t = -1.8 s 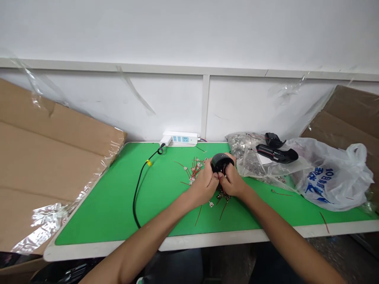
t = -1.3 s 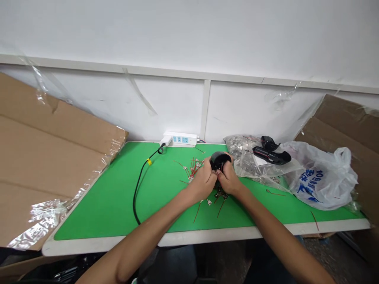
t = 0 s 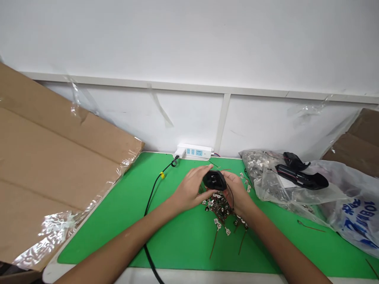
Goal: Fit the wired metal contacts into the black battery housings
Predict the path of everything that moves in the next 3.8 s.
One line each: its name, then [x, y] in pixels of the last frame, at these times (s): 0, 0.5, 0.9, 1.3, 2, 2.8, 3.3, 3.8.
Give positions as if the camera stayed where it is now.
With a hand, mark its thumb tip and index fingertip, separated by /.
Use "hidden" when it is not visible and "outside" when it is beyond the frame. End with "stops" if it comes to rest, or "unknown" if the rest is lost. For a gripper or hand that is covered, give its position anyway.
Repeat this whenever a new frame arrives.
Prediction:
left hand: [214, 193]/[214, 167] [214, 194]/[216, 168] [213, 195]/[217, 170] [213, 194]/[215, 171] [216, 196]/[217, 174] [210, 194]/[213, 179] unknown
right hand: [217, 174]/[215, 177] [217, 175]/[216, 178] [215, 177]/[213, 178] [216, 177]/[215, 179] [215, 178]/[215, 182] [213, 176]/[217, 171] [216, 175]/[213, 170] [225, 165]/[209, 172]

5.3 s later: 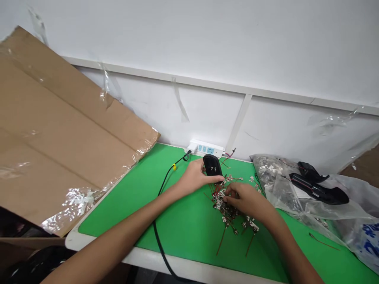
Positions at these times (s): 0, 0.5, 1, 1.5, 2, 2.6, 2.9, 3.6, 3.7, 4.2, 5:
black battery housing: [212, 166] [216, 171] [217, 176] [213, 168] [215, 176] [219, 188] [219, 184] [219, 184] [219, 183] [219, 178] [212, 186]
metal contact with red wire: hidden [226, 187] [226, 189] [233, 175] [235, 171] hidden hidden hidden hidden hidden hidden
left hand: [224, 178]/[217, 170] [221, 186]/[214, 168] [223, 195]/[215, 172] [223, 184]/[216, 168] [224, 193]/[213, 173] [229, 208]/[218, 183] [230, 201]/[218, 180] [230, 206]/[215, 182] [230, 204]/[214, 182] [229, 194]/[224, 175] [214, 159]/[220, 160]
right hand: [226, 198]/[229, 199] [227, 191]/[228, 193] [226, 190]/[227, 192] [235, 175]/[232, 174] [236, 171]/[236, 166] [222, 178]/[218, 177] [223, 179]/[219, 178] [223, 179]/[220, 183] [223, 179]/[220, 183] [222, 180]/[218, 183] [236, 170]/[230, 171]

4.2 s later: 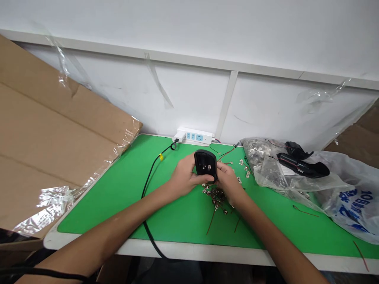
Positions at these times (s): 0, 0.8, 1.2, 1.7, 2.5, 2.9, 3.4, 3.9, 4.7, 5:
black battery housing: [205, 165] [198, 173] [199, 183] [200, 189] [202, 192] [202, 193] [203, 192] [206, 197] [208, 198] [212, 177]
left hand: [214, 179]/[210, 161] [198, 145]/[205, 146] [202, 157]/[212, 161] [206, 163]/[211, 168] [208, 164]/[213, 172] [208, 165]/[213, 173] [209, 164]/[216, 168] [213, 166]/[216, 166] [215, 173]/[217, 166] [205, 157]/[211, 156]
right hand: [208, 166]/[206, 170] [222, 155]/[217, 157] [224, 156]/[220, 155] [212, 168]/[208, 166] [212, 169]/[210, 169] [214, 169]/[213, 170] [218, 167]/[215, 166] [218, 169]/[223, 180] [215, 172]/[218, 181] [207, 176]/[210, 167]

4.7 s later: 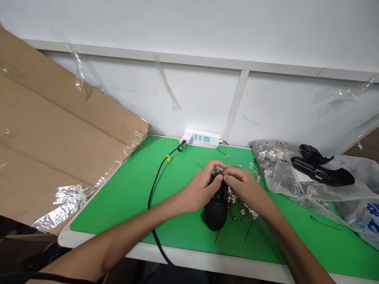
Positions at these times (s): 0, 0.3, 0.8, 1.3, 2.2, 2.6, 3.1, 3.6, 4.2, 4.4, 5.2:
black battery housing: [216, 203] [220, 181] [235, 168] [226, 152] [229, 152] [227, 151] [225, 155] [225, 153] [226, 152] [224, 155] [229, 150]
left hand: [224, 177]/[226, 169] [214, 160]/[219, 158] [219, 163]/[222, 170] [217, 161]/[221, 159] [222, 172]/[224, 158] [220, 172]/[222, 163] [220, 168]/[222, 171] [221, 168]/[213, 180] [220, 170]/[212, 180] [214, 164]/[213, 180] [219, 161]/[217, 175]
right hand: [224, 176]/[227, 185] [216, 180]/[219, 170] [249, 172]/[239, 160] [235, 167]/[234, 165] [223, 175]/[220, 174] [223, 174]/[222, 179] [224, 170]/[224, 179] [226, 171]/[226, 179] [225, 174]/[226, 183] [226, 171]/[222, 179] [228, 172]/[225, 178]

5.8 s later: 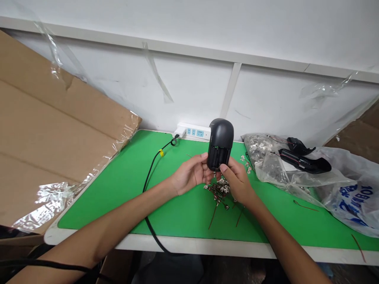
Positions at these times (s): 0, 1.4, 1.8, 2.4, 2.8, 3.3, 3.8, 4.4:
black battery housing: [220, 144] [232, 140] [243, 141] [238, 144] [224, 147] [221, 146] [223, 146] [218, 150]
left hand: [208, 154]/[211, 168] [210, 159]/[219, 164] [211, 161]/[220, 165] [219, 189]/[228, 171] [217, 166]/[218, 168] [216, 164]/[214, 175] [215, 166]/[213, 178] [200, 146]/[197, 134]
right hand: [221, 165]/[214, 167] [234, 157]/[233, 166] [244, 158]/[244, 173] [244, 163]/[242, 180] [229, 157]/[230, 170] [224, 162]/[224, 174] [222, 167]/[220, 175] [226, 156]/[228, 171]

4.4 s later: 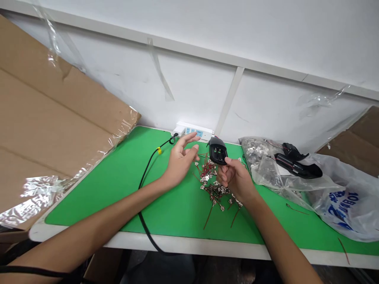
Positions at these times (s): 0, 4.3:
right hand: [225, 157]/[225, 172] [228, 195]/[226, 183]

